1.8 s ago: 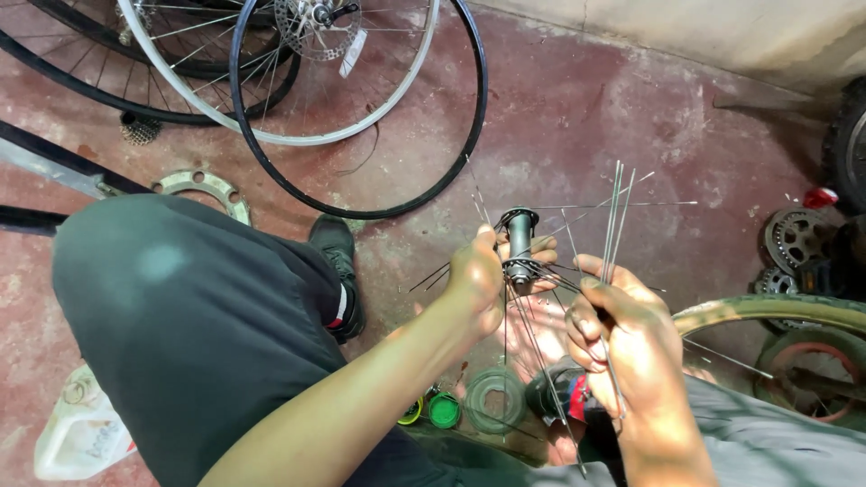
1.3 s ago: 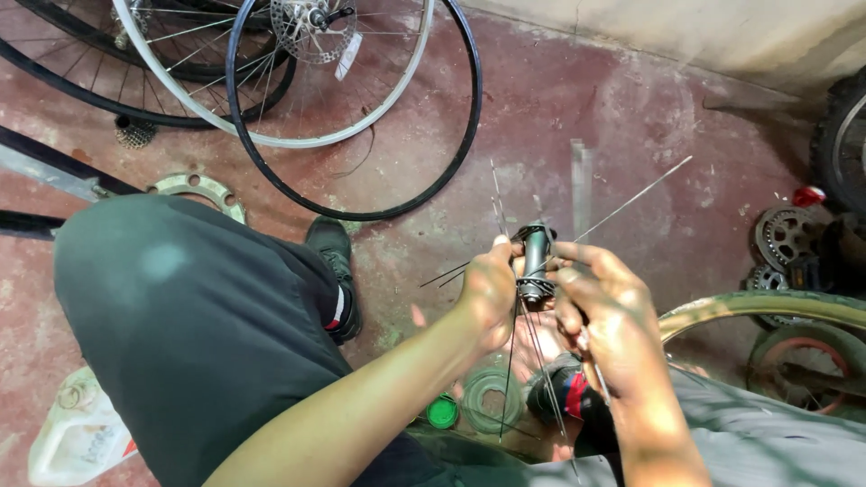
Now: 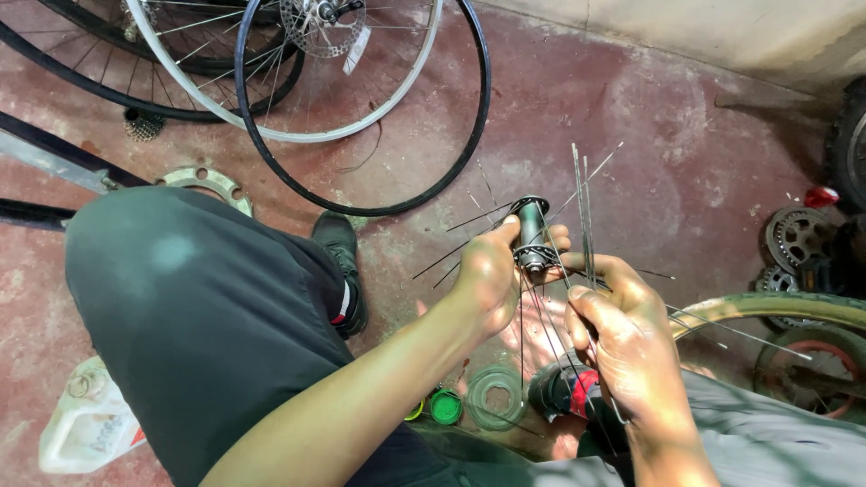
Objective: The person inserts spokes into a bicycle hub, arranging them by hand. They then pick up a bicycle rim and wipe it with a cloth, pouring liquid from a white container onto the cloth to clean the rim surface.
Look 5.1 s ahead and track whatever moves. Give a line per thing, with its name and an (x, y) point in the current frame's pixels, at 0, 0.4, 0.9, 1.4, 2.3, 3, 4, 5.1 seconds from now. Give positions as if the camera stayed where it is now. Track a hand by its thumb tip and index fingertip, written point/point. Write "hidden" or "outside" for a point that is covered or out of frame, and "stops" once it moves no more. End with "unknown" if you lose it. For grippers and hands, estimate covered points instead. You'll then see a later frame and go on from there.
black bicycle hub with spokes: (532, 237) (530, 235) (551, 253) (522, 235) (555, 267) (554, 274) (550, 264) (586, 239)
bunch of loose metal spokes: (590, 273) (591, 272) (585, 262) (582, 276) (591, 262) (579, 263) (607, 266) hidden
left hand: (508, 218)/(547, 222) (510, 221)/(547, 223) (554, 233)/(553, 245) (522, 217)/(533, 215) (554, 256)/(561, 249) (557, 265)/(563, 256) (534, 246)/(538, 252) (521, 223)/(501, 213)
right hand: (583, 291)/(560, 264) (584, 292)/(561, 267) (572, 275)/(566, 245) (577, 295)/(548, 285) (572, 287)/(572, 277) (582, 294)/(570, 274) (581, 273)/(578, 274) (555, 283)/(587, 273)

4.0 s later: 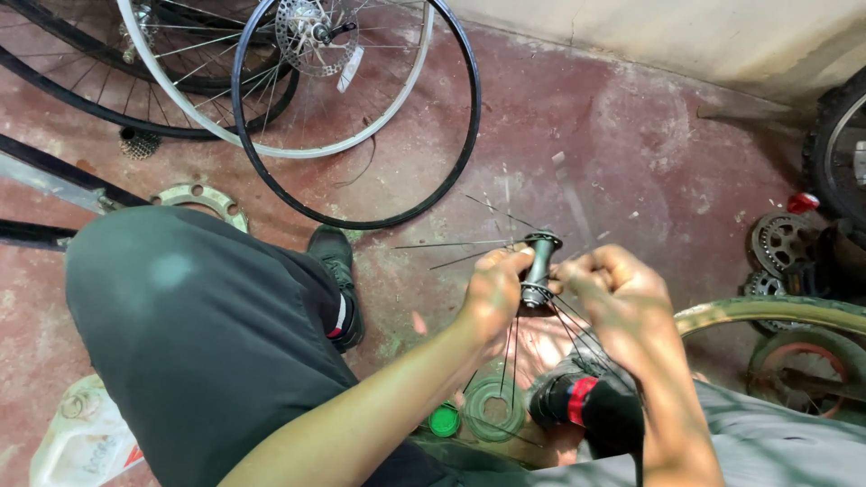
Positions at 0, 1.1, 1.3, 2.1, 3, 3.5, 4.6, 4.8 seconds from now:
black bicycle hub with spokes: (539, 268) (571, 242) (552, 258) (549, 260) (528, 255) (564, 248) (515, 254) (514, 251)
bunch of loose metal spokes: (593, 268) hidden hidden (610, 255) (558, 269) (577, 259) (623, 264) (721, 258)
left hand: (523, 251)/(528, 257) (508, 228)/(490, 219) (549, 248)/(546, 247) (560, 294)/(545, 254) (519, 249)/(532, 243) (500, 234)/(446, 251) (539, 245)/(528, 261) (528, 256)/(533, 251)
right hand: (568, 275)/(566, 277) (543, 286)/(573, 276) (532, 307)/(565, 296) (587, 264)/(582, 256) (543, 311)/(549, 268) (570, 297)/(579, 283) (617, 270)/(603, 267) (681, 279)/(661, 262)

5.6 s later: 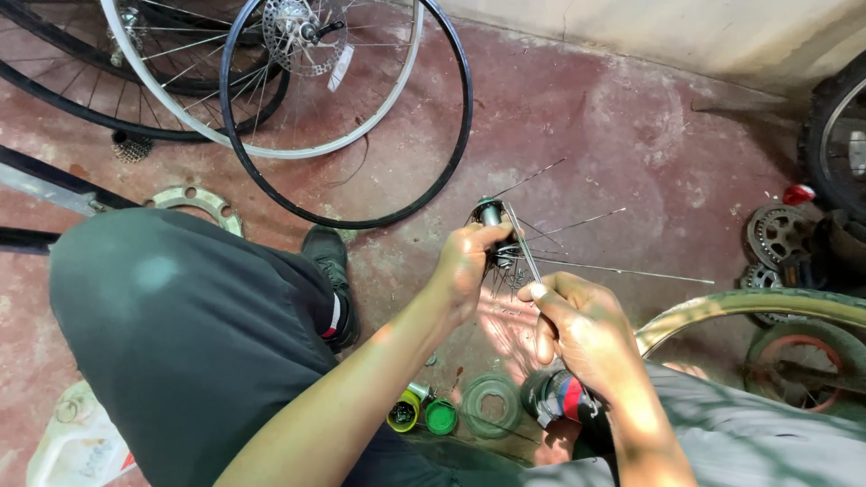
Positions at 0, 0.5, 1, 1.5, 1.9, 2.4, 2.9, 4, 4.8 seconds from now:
black bicycle hub with spokes: (498, 234) (498, 235) (497, 235) (509, 242) (495, 238) (491, 236) (505, 246) (519, 256) (499, 259)
bunch of loose metal spokes: (537, 281) (537, 281) (536, 280) (536, 268) (567, 261) (530, 274) (514, 274) (586, 256) (581, 252)
left hand: (512, 224)/(507, 227) (504, 228)/(504, 230) (503, 224)/(501, 229) (520, 228)/(519, 239) (500, 222)/(508, 228) (483, 219)/(501, 225) (490, 227)/(517, 236) (501, 236)/(531, 247) (510, 245)/(508, 253)
right hand: (537, 294)/(519, 307) (540, 297)/(522, 315) (539, 295)/(522, 311) (543, 283)/(526, 290) (567, 270)/(550, 277) (530, 295)/(520, 294) (510, 300)/(504, 287) (548, 268)/(558, 269) (572, 261)/(548, 275)

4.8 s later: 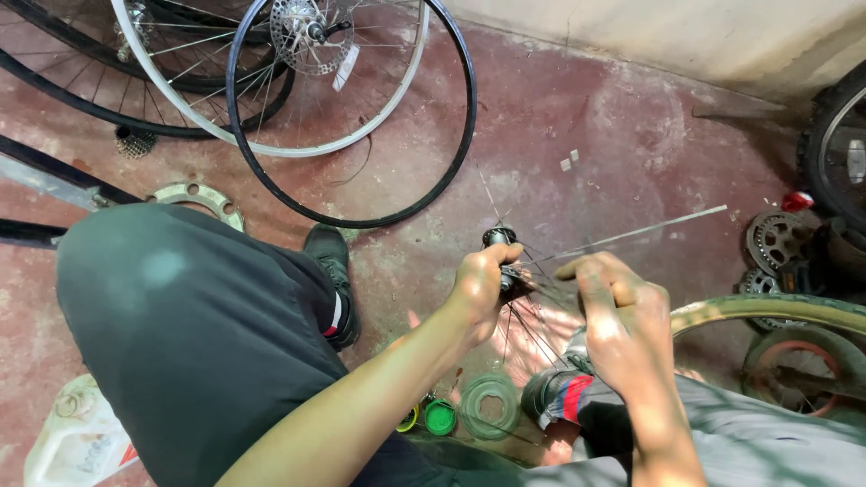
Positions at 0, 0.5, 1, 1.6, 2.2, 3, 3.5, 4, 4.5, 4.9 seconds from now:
black bicycle hub with spokes: (505, 261) (489, 245) (498, 246) (534, 271) (547, 275) (516, 242) (524, 246) (526, 248) (531, 254) (522, 254)
bunch of loose metal spokes: (590, 257) (569, 292) (585, 286) (568, 288) (558, 283) (581, 295) (612, 276) (635, 261) (606, 264) (606, 271)
left hand: (516, 248)/(513, 256) (494, 233)/(500, 242) (495, 233)/(513, 234) (540, 277)/(559, 280) (547, 257)/(568, 281) (498, 225)/(534, 230) (508, 229)/(544, 235) (511, 230)/(548, 238) (516, 233)/(552, 243) (511, 229)/(538, 242)
right hand: (581, 266)/(556, 280) (584, 324)/(572, 313) (594, 306)/(573, 307) (571, 305)/(547, 302) (565, 295)/(549, 272) (582, 306)/(562, 294) (613, 282)/(600, 268) (638, 273)/(628, 261) (610, 267)/(597, 266) (612, 278)/(599, 280)

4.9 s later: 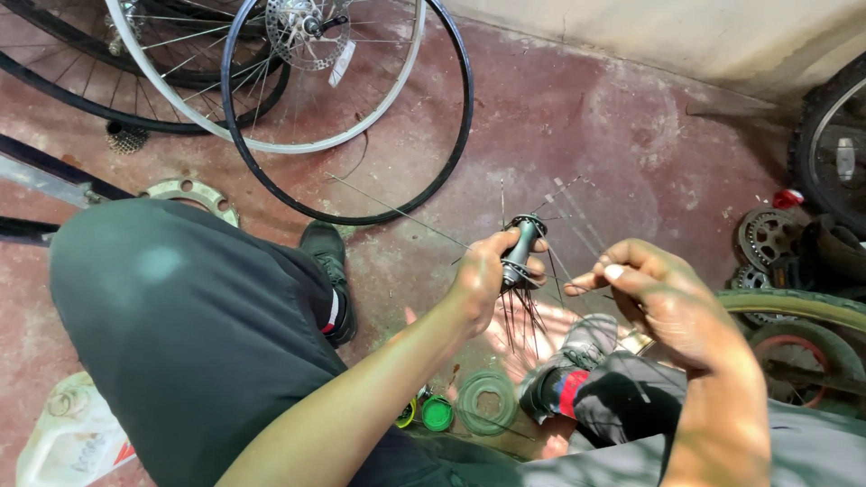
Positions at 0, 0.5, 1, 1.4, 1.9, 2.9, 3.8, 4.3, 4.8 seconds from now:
black bicycle hub with spokes: (521, 250) (538, 256) (523, 241) (506, 243) (535, 273) (502, 243) (505, 238) (540, 231) (556, 256)
bunch of loose metal spokes: (606, 265) (571, 263) (608, 281) (669, 297) hidden hidden hidden hidden hidden
left hand: (511, 225)/(537, 238) (553, 257)/(549, 260) (530, 263)/(530, 244) (516, 264)/(516, 257) (541, 281)/(550, 278) (483, 212)/(522, 232) (478, 221)/(517, 228) (517, 219)/(532, 246) (521, 256)/(522, 265)
right hand: (612, 273)/(599, 274) (566, 265)/(557, 265) (621, 287)/(607, 290) (708, 297)/(686, 287) (622, 251)/(613, 245) (831, 281)/(821, 273) (546, 262)/(545, 252) (552, 279)/(559, 269) (594, 309)/(589, 284)

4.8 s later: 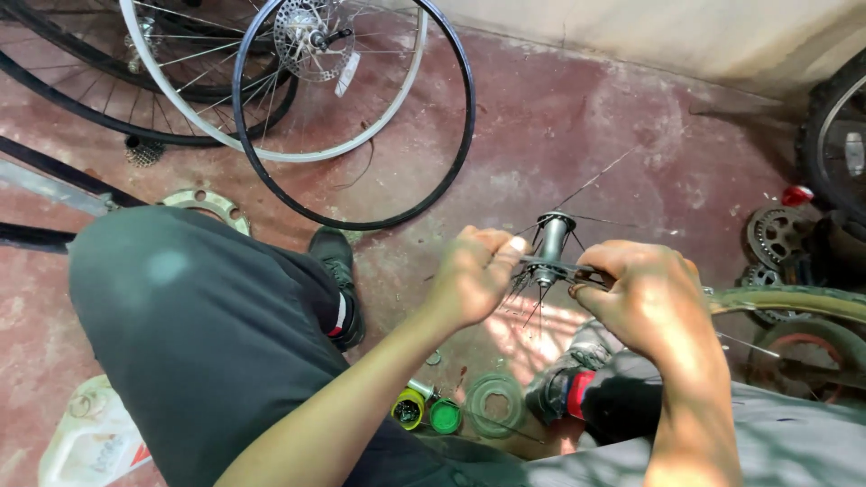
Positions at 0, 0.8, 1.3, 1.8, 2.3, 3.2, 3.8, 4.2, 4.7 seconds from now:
black bicycle hub with spokes: (551, 248) (526, 230) (514, 172) (523, 157) (514, 157) (536, 197) (541, 193) (528, 183) (533, 181)
bunch of loose metal spokes: hidden (629, 210) (603, 211) (649, 210) (628, 182) (524, 187) (638, 198) (614, 208) (615, 205)
left hand: (516, 248)/(518, 258) (534, 228)/(552, 245) (535, 200)/(553, 183) (546, 198)/(559, 172) (537, 201)/(551, 175) (560, 233)/(577, 218) (525, 169)/(561, 188) (495, 151)/(554, 178) (493, 148)/(563, 176)
right hand: (589, 297)/(584, 274) (659, 241)/(642, 210) (632, 253)/(621, 210) (676, 238)/(659, 209) (645, 208)/(639, 177) (555, 212)/(543, 185) (659, 226)/(650, 195) (645, 230)/(638, 206) (651, 231)/(639, 206)

